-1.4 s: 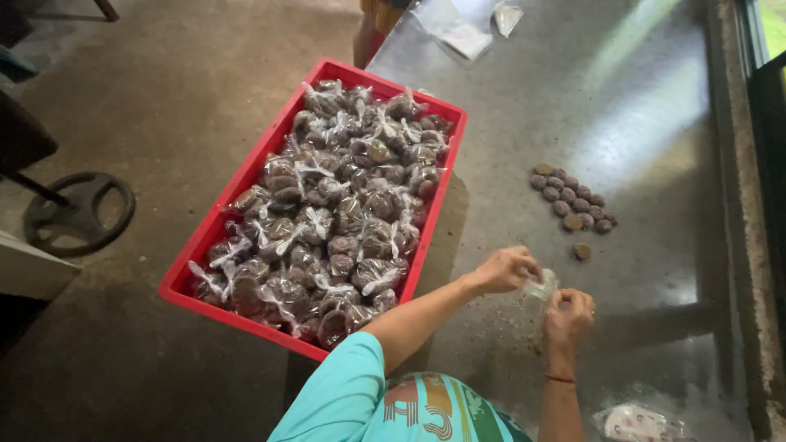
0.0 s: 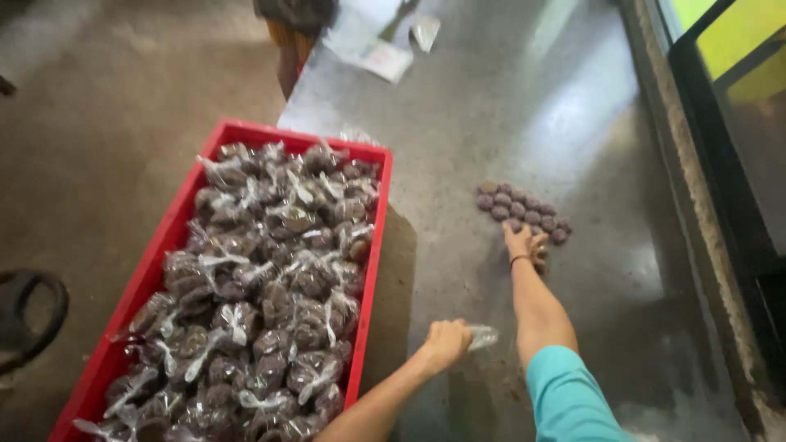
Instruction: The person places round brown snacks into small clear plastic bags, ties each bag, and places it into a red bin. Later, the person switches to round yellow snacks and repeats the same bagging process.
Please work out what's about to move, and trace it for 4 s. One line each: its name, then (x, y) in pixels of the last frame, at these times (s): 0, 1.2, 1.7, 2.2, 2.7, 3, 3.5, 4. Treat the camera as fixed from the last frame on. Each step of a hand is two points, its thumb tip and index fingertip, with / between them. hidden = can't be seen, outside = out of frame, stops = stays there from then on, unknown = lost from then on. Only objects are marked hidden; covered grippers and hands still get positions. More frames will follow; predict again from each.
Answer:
small clear plastic bag: (480, 336) (455, 390) (453, 389) (445, 393) outside (453, 433) outside outside
handful of round brown snacks: (537, 249) outside (464, 426) (428, 436) outside outside outside outside
left hand: (462, 347)/(462, 341) (468, 407)/(470, 382) (460, 405)/(473, 380) (437, 384)/(452, 360) (420, 429)/(419, 420) outside outside outside
right hand: (503, 223)/(526, 219) (479, 399)/(466, 385) (474, 409)/(465, 380) (462, 433)/(463, 429) outside outside outside outside

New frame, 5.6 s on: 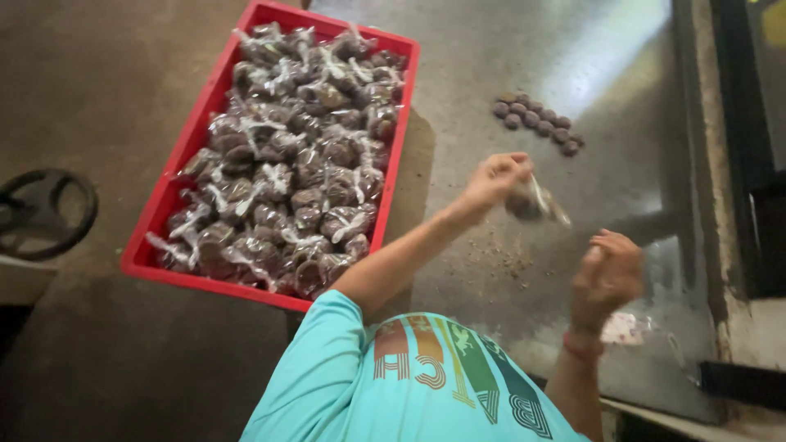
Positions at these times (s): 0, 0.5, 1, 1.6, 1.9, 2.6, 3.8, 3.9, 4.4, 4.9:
small clear plastic bag: (533, 201) (348, 54) hidden hidden hidden hidden hidden hidden hidden hidden
white packet of plastic bags: (623, 328) (623, 328) (623, 328) (528, 222) (511, 223) (497, 238) (569, 269) stops
small clear plastic bag: hidden hidden hidden hidden hidden hidden (514, 168) (509, 179) (495, 194) (487, 197)
left hand: (525, 163)/(526, 175) (339, 52)/(315, 43) (387, 133)/(385, 122) (405, 167)/(406, 158) (433, 177)/(435, 168) (416, 189)/(419, 180) (437, 183)/(439, 175) (434, 178)/(443, 175) (461, 189)/(460, 163) (491, 220)/(497, 174)
right hand: (600, 246)/(593, 242) (569, 237)/(568, 238) (476, 229)/(481, 221) (538, 252)/(542, 246) (538, 248)/(545, 229) (478, 238)/(485, 233) (555, 160)/(547, 160) (555, 161)/(546, 163) (561, 185)/(554, 186) (522, 190)/(513, 186)

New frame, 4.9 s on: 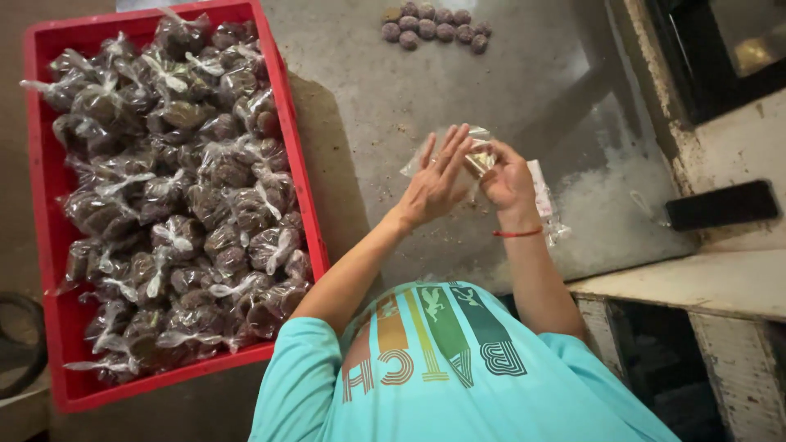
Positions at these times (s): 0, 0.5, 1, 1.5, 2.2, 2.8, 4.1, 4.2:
small clear plastic bag: (457, 160) (461, 147) (446, 197) (441, 159) (472, 206) (467, 188) (475, 199) (473, 201)
left hand: (465, 187)/(467, 139) (438, 137)/(452, 131) (437, 144)/(453, 153) (441, 141)/(459, 149) (480, 198)/(475, 202) (480, 158)/(476, 163) (476, 176)/(481, 178) (477, 179)/(479, 180)
right hand: (494, 143)/(483, 141) (495, 123)/(492, 119) (441, 154)/(444, 156) (430, 180)/(440, 156) (486, 161)/(491, 180) (486, 169)/(497, 166) (490, 172)/(491, 177) (489, 173)/(490, 177)

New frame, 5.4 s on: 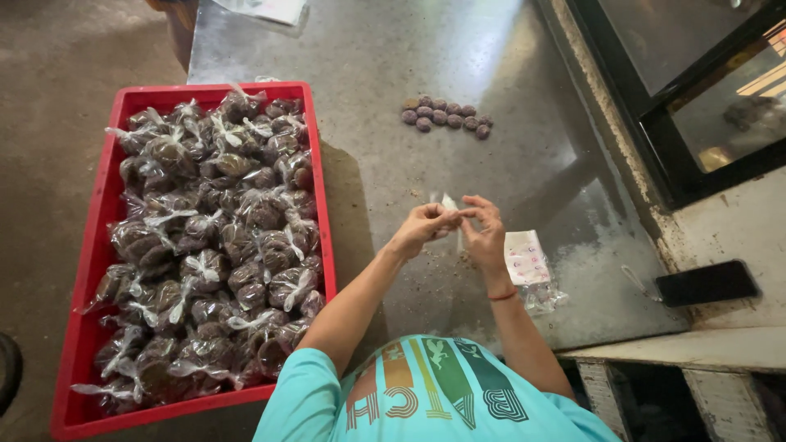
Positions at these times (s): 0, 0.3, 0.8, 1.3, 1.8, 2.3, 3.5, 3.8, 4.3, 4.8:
small clear plastic bag: (451, 217) (448, 225) (457, 234) (454, 225) (447, 220) (418, 198) (420, 198) (429, 199) (426, 198) (423, 196)
handful of round brown snacks: (480, 126) (480, 126) (480, 126) (480, 126) (480, 126) (480, 126) hidden hidden hidden (461, 209)
left hand: (452, 214)/(450, 219) (449, 211)/(450, 216) (453, 227)/(456, 220) (435, 229)/(449, 225) (443, 238)/(455, 221) (405, 209)/(408, 198) (410, 209)/(413, 202) (416, 210)/(417, 209) (414, 205)/(416, 204) (412, 204)/(414, 203)
right hand: (459, 219)/(459, 214) (462, 220)/(464, 219) (466, 217)/(469, 216) (471, 218)/(472, 216) (464, 222)/(466, 217) (426, 201)/(429, 181) (461, 193)/(463, 178) (462, 216)/(462, 199) (459, 227)/(465, 207) (458, 214)/(462, 197)

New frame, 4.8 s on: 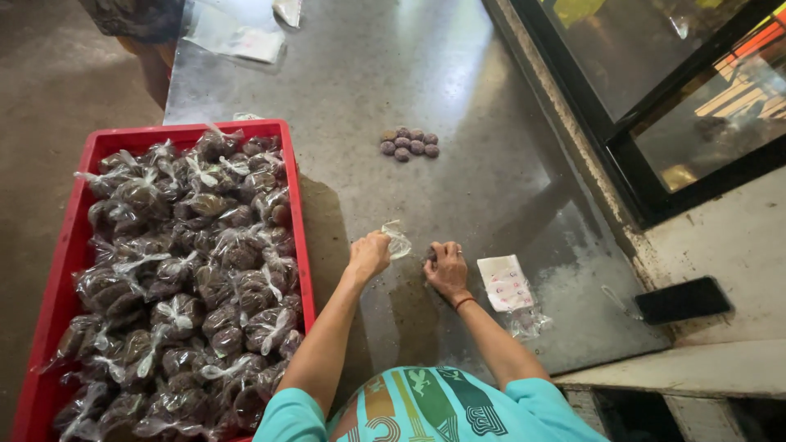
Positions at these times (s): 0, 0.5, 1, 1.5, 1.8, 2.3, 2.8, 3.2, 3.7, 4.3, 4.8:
small clear plastic bag: (394, 241) (394, 242) (392, 240) (402, 242) (411, 246) (412, 254) (416, 256) (419, 246) (414, 245) (388, 266) (370, 243)
handful of round brown snacks: (431, 255) (424, 249) (426, 259) (428, 271) (429, 272) (414, 264) (414, 273) (425, 257) (414, 260) (394, 274) hidden
left hand: (383, 248)/(385, 247) (381, 251)/(386, 249) (382, 248)/(384, 249) (397, 262)/(401, 252) (410, 272)/(417, 251) (418, 269)/(410, 241) (410, 263)/(413, 234) (410, 245)/(408, 214) (397, 236)/(396, 227) (376, 239)/(378, 228) (362, 237)/(365, 229)
right hand: (429, 260)/(433, 244) (425, 250)/(422, 239) (436, 273)/(436, 261) (436, 252)/(420, 256) (437, 248)/(415, 251) (418, 254)/(408, 245) (413, 273)/(405, 262) (434, 255)/(431, 256) (429, 235)/(428, 244) (383, 241)/(378, 244) (368, 249)/(366, 243)

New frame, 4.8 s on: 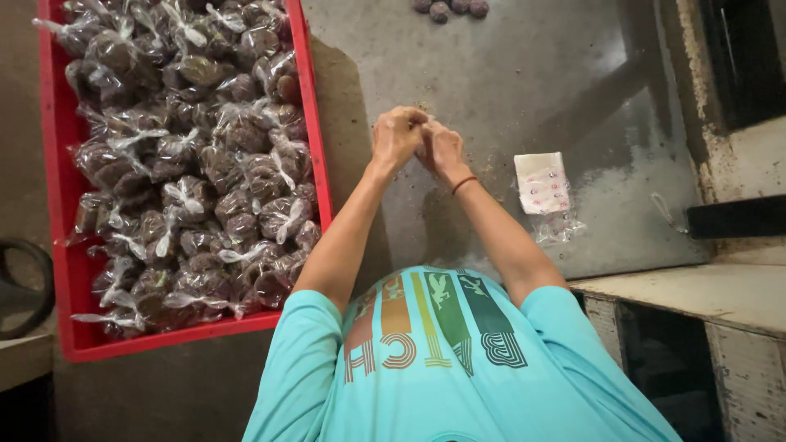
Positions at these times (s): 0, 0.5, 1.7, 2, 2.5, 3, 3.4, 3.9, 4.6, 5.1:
small clear plastic bag: (422, 133) (420, 129) (443, 108) (454, 129) (485, 167) (464, 180) (501, 199) (511, 198) (511, 196) (509, 226)
handful of round brown snacks: hidden hidden (437, 99) (449, 138) (480, 175) (461, 185) (495, 205) (507, 202) (506, 201) (503, 229)
left hand: (418, 123)/(424, 115) (416, 133)/(422, 126) (435, 127)/(435, 125) (434, 125)/(434, 117) (458, 136)/(461, 132) (467, 172)/(478, 178) (505, 185)/(512, 178) (526, 181)/(524, 179) (527, 160)/(527, 167) (532, 191)/(538, 199)
right hand: (418, 138)/(417, 131) (421, 137)/(422, 133) (472, 132)/(471, 133) (478, 133)/(477, 133) (505, 154)/(502, 152) (482, 180)/(476, 171) (523, 179)/(517, 170) (523, 193)/(518, 184) (528, 201)/(529, 204) (534, 211)/(536, 217)

